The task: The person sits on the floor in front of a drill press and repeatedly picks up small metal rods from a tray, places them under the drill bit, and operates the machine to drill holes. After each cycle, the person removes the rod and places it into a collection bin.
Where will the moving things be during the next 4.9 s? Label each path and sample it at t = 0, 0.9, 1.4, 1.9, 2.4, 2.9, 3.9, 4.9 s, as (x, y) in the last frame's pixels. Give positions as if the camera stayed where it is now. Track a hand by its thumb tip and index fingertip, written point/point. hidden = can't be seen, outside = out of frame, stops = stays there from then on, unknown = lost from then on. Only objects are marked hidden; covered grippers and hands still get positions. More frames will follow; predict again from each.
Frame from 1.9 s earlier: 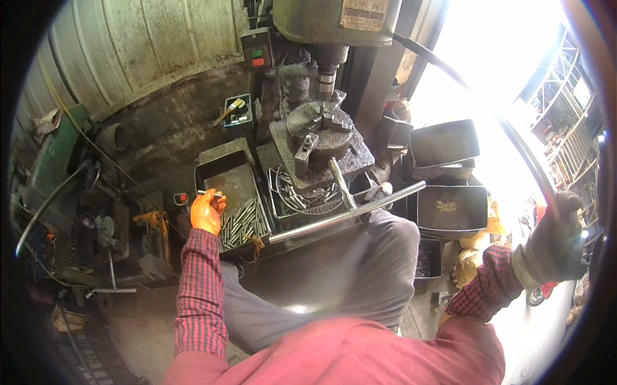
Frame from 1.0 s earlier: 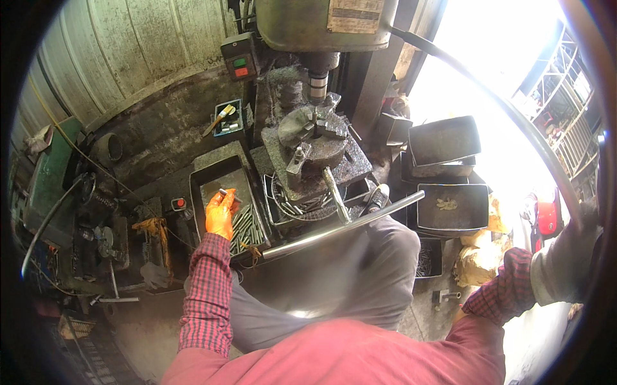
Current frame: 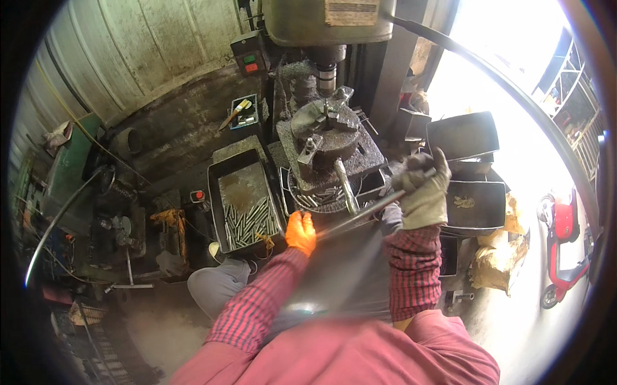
short metal rod: (301, 174) (315, 109) (324, 109) (326, 110) (327, 111) (327, 110) (327, 122) (327, 122)
small wooden-handled brush: (234, 114) (234, 114) (234, 114) (234, 114) (234, 114) (234, 114) (232, 116) (249, 127)
left hand: (308, 215)/(305, 217) (307, 105)/(308, 103) (322, 110)/(320, 108) (325, 115)/(322, 114) (327, 115)/(324, 113) (325, 115)/(322, 113) (223, 128)/(216, 127) (232, 138)/(233, 128)
right hand: (439, 148)/(418, 160) (400, 200)/(408, 175) (356, 221)/(376, 166) (324, 244)/(329, 198) (339, 219)/(335, 211) (355, 213)/(342, 203) (384, 186)/(410, 190) (386, 185)/(407, 182)

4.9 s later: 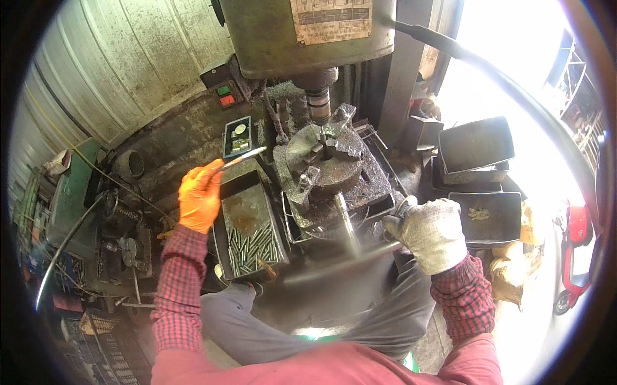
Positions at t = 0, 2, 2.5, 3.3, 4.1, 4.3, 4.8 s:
long curved drill feed lever: (525, 102) (515, 138) (511, 141) (505, 150) (498, 155) (496, 155) (489, 156)
small wooden-handled brush: (239, 160) (231, 140) stops
left hand: (221, 173)/(222, 162) (289, 232)/(283, 234) (286, 235)/(286, 231) (282, 242)/(280, 232) stops

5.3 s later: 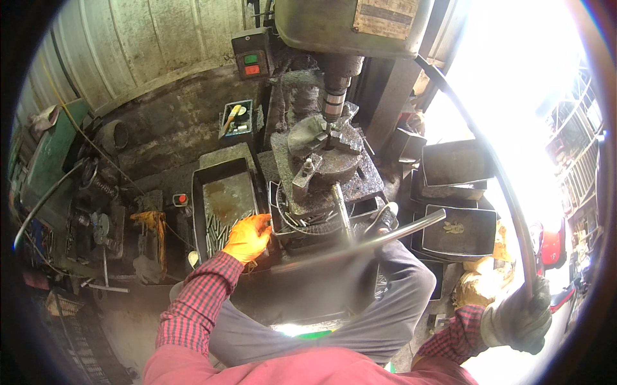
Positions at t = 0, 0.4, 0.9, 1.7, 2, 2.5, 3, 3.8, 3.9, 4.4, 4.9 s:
long curved drill feed lever: (495, 162) (500, 161) (506, 157) (520, 149) (523, 144) (532, 140) (538, 138) stops
short metal rod: (328, 140) (328, 140) (328, 140) (328, 140) (328, 140) (328, 140) (328, 140) (328, 140) (328, 140) (325, 130) (321, 129)
left hand: (269, 230)/(267, 217) (270, 229)/(268, 217) (270, 229)/(267, 215) (271, 228)/(268, 214) (271, 228)/(268, 214) (271, 227)/(269, 213) (272, 224)/(270, 210) (345, 263)/(342, 237) (343, 262)/(337, 242) (329, 133)/(320, 130) (320, 132)/(318, 131)
right hand: (552, 276)/(538, 296) (557, 273)/(542, 298) (560, 270)/(556, 286) (580, 257)/(575, 272) (584, 251)/(583, 264) unknown

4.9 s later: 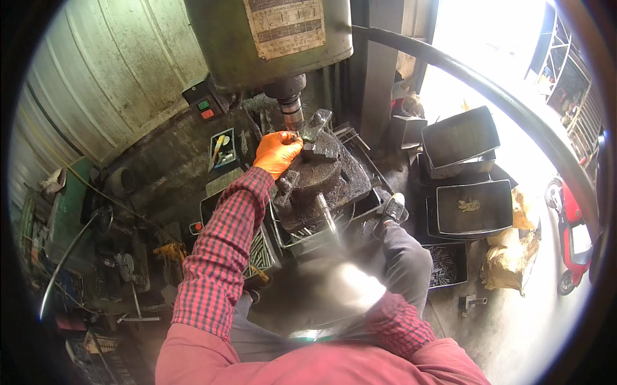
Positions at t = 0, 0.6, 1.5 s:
short metal rod: (300, 141) (263, 140) (299, 140)
left hand: (299, 145)/(298, 144) (266, 142)/(265, 136) (303, 147)/(301, 143)
right hand: (317, 285)/(303, 266) (378, 288)/(371, 264) (334, 259)/(343, 237)

